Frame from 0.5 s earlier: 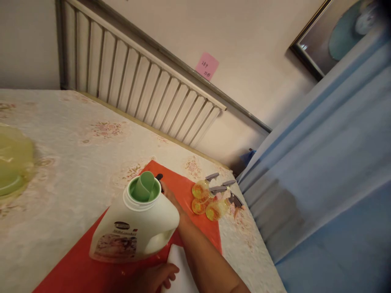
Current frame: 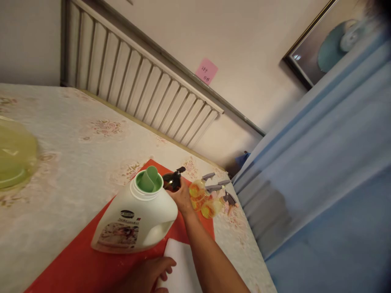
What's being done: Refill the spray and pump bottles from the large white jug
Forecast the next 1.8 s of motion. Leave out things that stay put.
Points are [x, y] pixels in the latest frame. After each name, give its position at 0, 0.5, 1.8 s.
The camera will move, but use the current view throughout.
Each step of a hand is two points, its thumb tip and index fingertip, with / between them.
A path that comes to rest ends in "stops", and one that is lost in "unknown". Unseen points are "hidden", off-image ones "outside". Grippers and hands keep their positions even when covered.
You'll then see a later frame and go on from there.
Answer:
dark green bottle: [172, 182] hidden outside
black pump head with white tube: [180, 171] hidden [235, 280]

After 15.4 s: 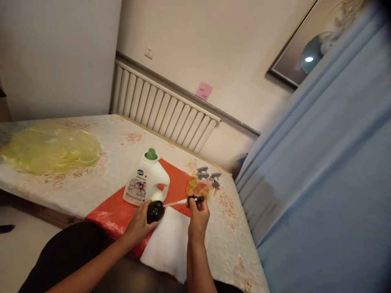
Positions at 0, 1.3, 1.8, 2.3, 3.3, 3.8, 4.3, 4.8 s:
black pump head with white tube: [192, 200] [192, 233] [189, 235] [189, 236] [188, 237] [190, 234] [192, 203] [178, 198]
left hand: [156, 219]/[153, 201] [152, 224]/[143, 205] [151, 224]/[143, 205] [151, 225]/[143, 207] [147, 227]/[145, 208] stops
right hand: [191, 198]/[193, 195] [195, 229]/[192, 229] [190, 232]/[188, 232] [190, 232]/[189, 233] [191, 234]/[189, 232] [192, 231]/[191, 231] [192, 203]/[194, 198] [176, 199]/[176, 196]

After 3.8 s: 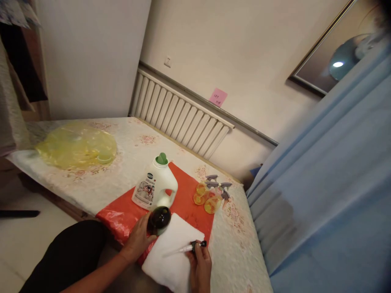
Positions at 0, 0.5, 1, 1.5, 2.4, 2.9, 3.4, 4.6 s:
black pump head with white tube: [194, 246] [198, 213] [183, 206] [177, 207] [206, 216] [201, 221] [193, 219] [192, 220]
right hand: [197, 243]/[196, 243] [199, 213]/[202, 208] [182, 208]/[183, 204] [177, 209]/[177, 205] [209, 213]/[207, 213] [202, 214]/[201, 220] [197, 215]/[200, 212] [193, 231]/[193, 234]

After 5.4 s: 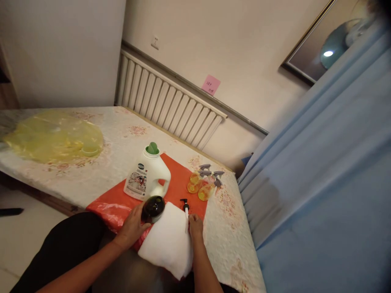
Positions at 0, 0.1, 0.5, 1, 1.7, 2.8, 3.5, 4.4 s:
dark green bottle: [153, 209] [153, 209] [153, 210] [153, 209] [153, 210] [152, 211] [153, 209] [152, 188]
black pump head with white tube: [186, 207] [186, 207] [186, 207] hidden hidden [178, 205] hidden hidden
large white jug with green spout: [148, 175] [148, 175] [148, 175] [148, 175] [148, 175] [178, 162] [192, 204] [186, 206]
left hand: [149, 220]/[148, 201] [149, 220]/[148, 201] [147, 220]/[147, 200] [147, 220]/[146, 200] [146, 222]/[146, 203] [146, 222]/[145, 203] [150, 219]/[144, 200] [151, 195]/[151, 179]

